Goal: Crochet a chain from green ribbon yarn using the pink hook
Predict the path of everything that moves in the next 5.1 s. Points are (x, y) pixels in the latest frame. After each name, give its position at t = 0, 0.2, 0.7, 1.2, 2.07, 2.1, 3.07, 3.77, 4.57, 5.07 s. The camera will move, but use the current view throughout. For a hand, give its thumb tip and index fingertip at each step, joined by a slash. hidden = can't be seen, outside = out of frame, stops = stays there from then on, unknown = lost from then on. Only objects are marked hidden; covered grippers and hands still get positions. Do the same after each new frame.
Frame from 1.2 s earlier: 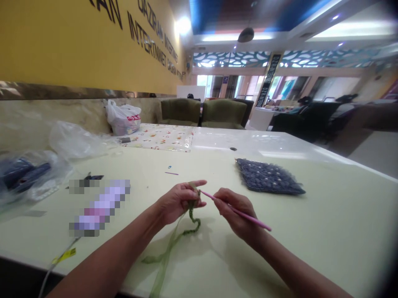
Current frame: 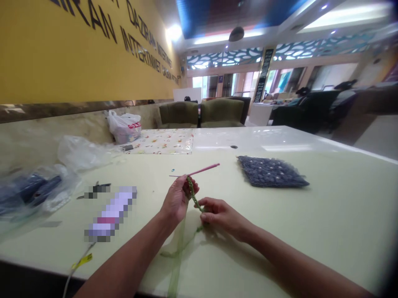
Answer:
pink crochet hook: (198, 171) (184, 163) (162, 157) (169, 159) (173, 161) (175, 162) hidden (181, 160) (167, 155) (190, 164)
green ribbon yarn chain: (197, 204) (193, 195) (188, 186) (191, 184) (195, 185) (196, 188) (211, 205) (201, 186) (196, 181) (197, 193)
left hand: (187, 175)/(188, 179) (175, 171)/(177, 173) (157, 167)/(158, 167) (162, 169)/(164, 168) stops
right hand: (199, 215)/(197, 210) (201, 212)/(200, 212) (208, 197)/(212, 206) (211, 197)/(212, 203) (217, 190)/(220, 201) (217, 190)/(221, 201) (208, 196)/(205, 203) (219, 194)/(222, 199) (220, 191)/(224, 199) (209, 200)/(206, 189)

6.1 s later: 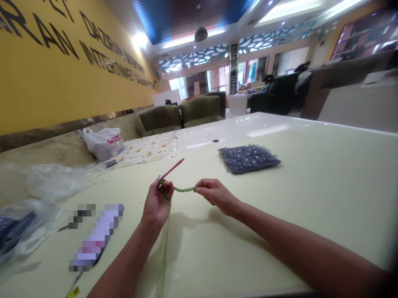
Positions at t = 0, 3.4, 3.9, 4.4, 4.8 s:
pink crochet hook: (170, 170) (179, 180) (173, 176) (187, 186) (201, 195)
green ribbon yarn chain: (185, 190) (194, 201) (177, 195) (186, 199) (183, 211)
left hand: (160, 180)/(162, 180) (169, 181)/(173, 181) (163, 179)/(166, 184) (181, 189)/(184, 193) (181, 187)/(183, 196)

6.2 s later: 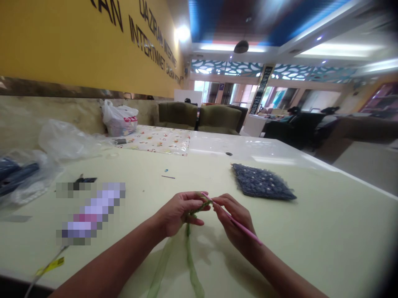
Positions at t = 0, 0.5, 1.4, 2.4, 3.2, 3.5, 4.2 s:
pink crochet hook: (231, 219) (231, 217) (235, 223) (238, 226) (232, 226) (228, 228) (233, 222)
green ribbon yarn chain: (188, 220) (186, 221) (181, 223) (180, 222) (183, 223) (183, 221) (182, 216)
left hand: (206, 204)/(211, 200) (206, 209)/(211, 194) (197, 213)/(208, 200) (198, 216)/(209, 205) (198, 211)/(206, 202) stops
right hand: (216, 206)/(209, 206) (216, 207)/(208, 205) (217, 213)/(205, 211) (219, 218)/(206, 222) (215, 216)/(206, 221) (214, 216)/(207, 222) (215, 211)/(205, 215)

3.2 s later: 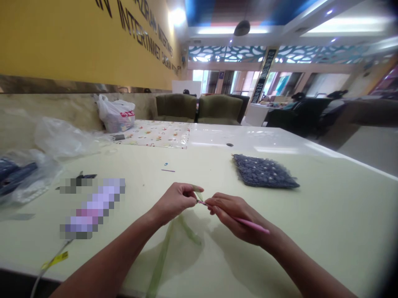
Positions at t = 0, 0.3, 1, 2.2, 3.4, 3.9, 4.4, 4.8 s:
pink crochet hook: (233, 217) (229, 219) (233, 213) (242, 206) (234, 209) (220, 222) (229, 214) (239, 206)
green ribbon yarn chain: (182, 215) (183, 213) (181, 209) (184, 211) (188, 209) (203, 203) (201, 211) (189, 205)
left hand: (198, 203)/(206, 194) (197, 200)/(204, 190) (198, 200)/(204, 189) (198, 202)/(206, 192) (205, 199)/(206, 182) (210, 199)/(204, 180) (204, 199)/(208, 185) (201, 197)/(206, 184)
right hand: (215, 208)/(206, 213) (213, 208)/(207, 214) (214, 203)/(205, 207) (222, 201)/(208, 204) (215, 203)/(204, 203) (210, 199)/(211, 209) (214, 203)/(211, 205) (221, 198)/(218, 208)

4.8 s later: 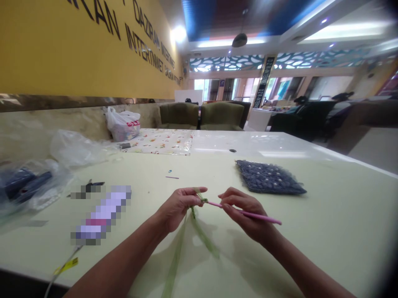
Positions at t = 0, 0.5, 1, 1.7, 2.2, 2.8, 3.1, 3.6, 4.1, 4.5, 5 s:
pink crochet hook: (241, 212) (234, 223) (252, 207) (236, 225) (231, 225) (230, 232) (232, 230) (238, 219) (242, 213) (242, 214) (240, 220)
green ribbon yarn chain: (193, 212) (201, 222) (218, 215) (209, 223) (208, 226) (205, 232) (200, 225) (199, 226) (195, 219) (190, 217) (182, 218)
left hand: (204, 203)/(209, 191) (213, 215)/(219, 197) (201, 194)/(204, 188) (212, 209)/(212, 186) (213, 213)/(202, 179) (210, 210)/(213, 188) (203, 205)/(207, 185) (208, 212)/(214, 192) (208, 212)/(216, 199) (199, 209)/(211, 198) (204, 207)/(210, 193)
right hand: (224, 205)/(221, 214) (216, 212)/(205, 204) (235, 195)/(224, 198) (217, 208)/(208, 206) (213, 211)/(209, 213) (216, 212)/(217, 219) (217, 214)/(218, 221) (220, 208)/(218, 214) (224, 204)/(214, 204) (225, 208)/(212, 211) (221, 212)/(209, 213)

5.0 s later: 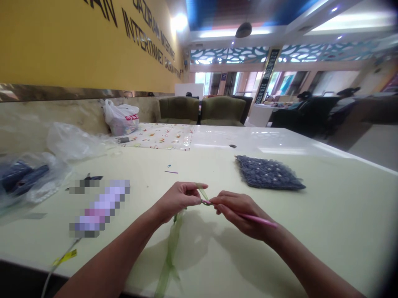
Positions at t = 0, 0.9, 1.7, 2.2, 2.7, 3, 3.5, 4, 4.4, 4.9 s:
pink crochet hook: (239, 214) (241, 216) (243, 205) (243, 205) (236, 214) (231, 216) (226, 221) (235, 223) (235, 223) (230, 220)
green ribbon yarn chain: (180, 212) (192, 212) (191, 208) (205, 214) (203, 212) (194, 214) (199, 221) (195, 212) (197, 216) (196, 217)
left hand: (203, 201)/(210, 188) (203, 196)/(209, 184) (206, 199)/(210, 182) (209, 198)/(215, 188) (212, 199)/(203, 175) (213, 203)/(199, 173) (211, 203)/(209, 181) (200, 197)/(205, 176) (209, 206)/(204, 174) (212, 207)/(206, 178)
right hand: (220, 206)/(208, 208) (221, 204)/(214, 205) (224, 197)/(223, 212) (225, 195)/(217, 201) (218, 201)/(209, 201) (214, 204)/(209, 204) (213, 203)/(215, 210) (219, 208)/(219, 216) (217, 206)/(218, 215) (215, 204)/(217, 214)

